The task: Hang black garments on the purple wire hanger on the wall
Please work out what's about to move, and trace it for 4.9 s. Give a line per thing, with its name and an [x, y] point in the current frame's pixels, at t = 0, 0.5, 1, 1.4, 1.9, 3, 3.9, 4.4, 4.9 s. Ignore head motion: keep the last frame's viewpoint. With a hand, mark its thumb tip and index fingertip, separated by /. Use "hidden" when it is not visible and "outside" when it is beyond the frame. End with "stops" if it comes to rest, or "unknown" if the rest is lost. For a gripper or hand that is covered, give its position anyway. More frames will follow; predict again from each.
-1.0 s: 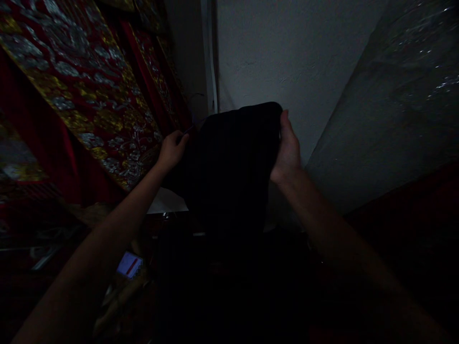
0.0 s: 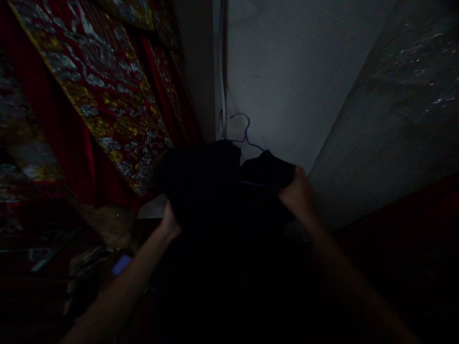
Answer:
black short-sleeved shirt: [219, 220] [220, 223] [218, 225] [217, 227] [225, 223] [220, 234] [228, 262] [220, 243] [223, 240]
purple wire hanger: [244, 153] [226, 150] [227, 150] [227, 150] [227, 150] [227, 150] [227, 150] [227, 150] [239, 154]
left hand: [178, 184]/[197, 186] [201, 210]/[195, 204] [206, 226]/[210, 229] [200, 227]/[181, 221] [231, 232]/[232, 234] [167, 192]/[171, 192] [219, 210]/[223, 205] [213, 235]/[209, 239] [196, 168]/[200, 165]
right hand: [274, 182]/[284, 167] [262, 182]/[271, 157] [223, 218]/[226, 231] [227, 228]/[228, 236] [237, 183]/[235, 191] [231, 215]/[229, 224] [226, 214]/[221, 215] [234, 170]/[239, 180] [252, 174]/[253, 184]

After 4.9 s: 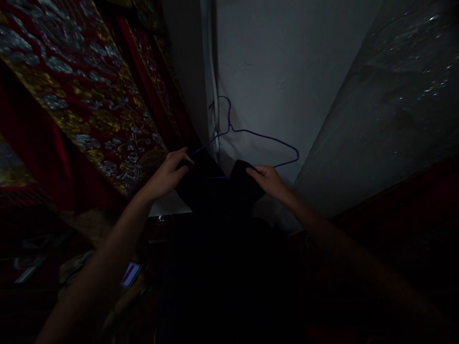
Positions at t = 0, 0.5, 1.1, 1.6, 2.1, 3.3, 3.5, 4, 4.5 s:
black short-sleeved shirt: [219, 239] [230, 214] [225, 210] [233, 207] [207, 235] [228, 214] [224, 217] [226, 218] [224, 221]
purple wire hanger: [233, 148] [222, 139] [218, 138] [229, 119] [202, 164] [219, 144] stops
left hand: [187, 165]/[192, 162] [184, 154]/[188, 149] [202, 168]/[200, 157] [203, 142]/[208, 142] [198, 160]/[193, 166] [213, 149]/[216, 137] [203, 209]/[205, 198] [223, 231]/[226, 231] [219, 232]/[223, 232]
right hand: [246, 169]/[248, 179] [287, 143]/[285, 151] [246, 151]/[241, 155] [261, 172]/[253, 167] [243, 256]/[237, 249] [219, 216]/[218, 227] [221, 219]/[221, 232] [222, 221]/[224, 233] [231, 221]/[232, 231]

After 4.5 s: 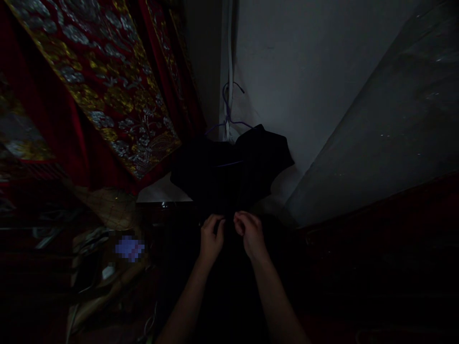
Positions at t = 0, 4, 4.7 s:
black short-sleeved shirt: [229, 210] [219, 253] [216, 227]
left hand: [224, 221]/[227, 221] [219, 202]/[220, 187] [187, 187]/[189, 189]

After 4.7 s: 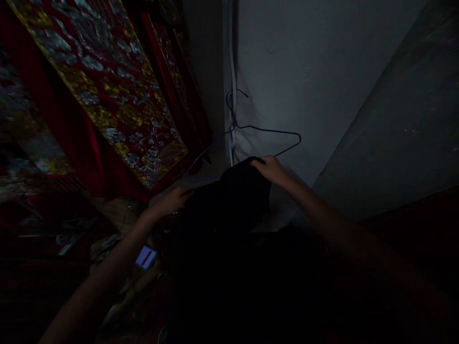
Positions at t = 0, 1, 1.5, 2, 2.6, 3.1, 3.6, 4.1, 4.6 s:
black short-sleeved shirt: [226, 234] [234, 238] [244, 211] [244, 207] [217, 219] [233, 209] [232, 210] [230, 214] [228, 214]
purple wire hanger: [237, 145] [244, 146] [234, 134] [233, 126] [203, 159] [268, 132] [241, 132] [244, 137] [244, 137]
left hand: [195, 194]/[197, 196] [196, 156]/[208, 148] [192, 143]/[192, 147] [198, 139]/[191, 147] [224, 151]/[230, 142] [191, 160]/[211, 165] [217, 194]/[211, 189] [214, 220]/[221, 220] [215, 221]/[220, 222]
right hand: [250, 162]/[254, 170] [265, 168]/[260, 157] unknown

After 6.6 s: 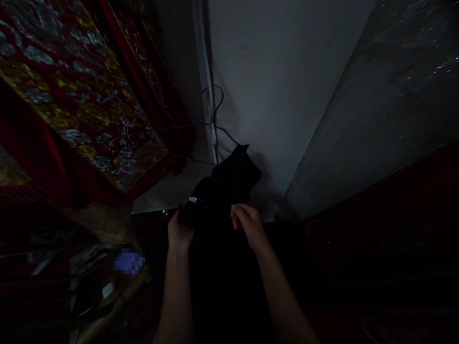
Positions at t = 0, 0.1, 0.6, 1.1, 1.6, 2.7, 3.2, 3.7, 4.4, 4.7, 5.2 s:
black short-sleeved shirt: [217, 234] [219, 250] [226, 256] [212, 234] [221, 240] [227, 221] [227, 221] [230, 213] [250, 201] [202, 248] [205, 207]
purple wire hanger: [212, 139] [212, 139] [212, 139] [212, 139] [228, 138] [211, 133] [214, 134] [219, 132] [238, 95] [202, 177] [195, 130]
left hand: [187, 203]/[190, 204] [191, 201]/[194, 204] [218, 217]/[220, 210] [179, 204]/[176, 203] [187, 150]/[193, 144] [181, 138]/[186, 134] [188, 141]/[189, 137] [188, 138]/[189, 140] [189, 132]/[200, 131] [210, 176]/[218, 185] [189, 111]/[187, 125]
right hand: [232, 203]/[232, 215] [231, 207]/[231, 217] [225, 195]/[221, 193] [242, 164]/[241, 167] [256, 170]/[245, 159] unknown

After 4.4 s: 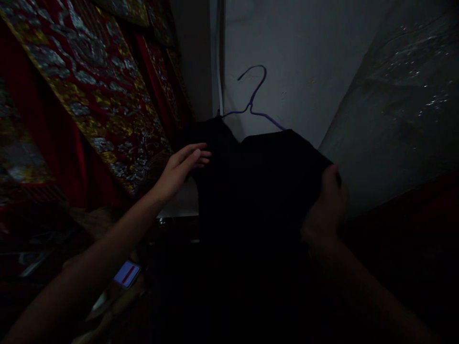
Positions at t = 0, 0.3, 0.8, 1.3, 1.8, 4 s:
black short-sleeved shirt: [255, 215] [207, 259] [211, 218] [235, 215] [217, 221] [210, 238]
purple wire hanger: [250, 119] [212, 189] [206, 144] [225, 142] [220, 150] [220, 150]
left hand: [203, 147]/[211, 146] [219, 188]/[224, 198] [203, 127]/[198, 139] [225, 124]/[221, 137] [203, 197]/[208, 189] [166, 211]/[170, 218]
right hand: [319, 180]/[304, 162] [227, 288]/[210, 257] [242, 215]/[237, 222] [227, 195]/[230, 215] [227, 224]/[223, 232] [227, 223]/[226, 235]

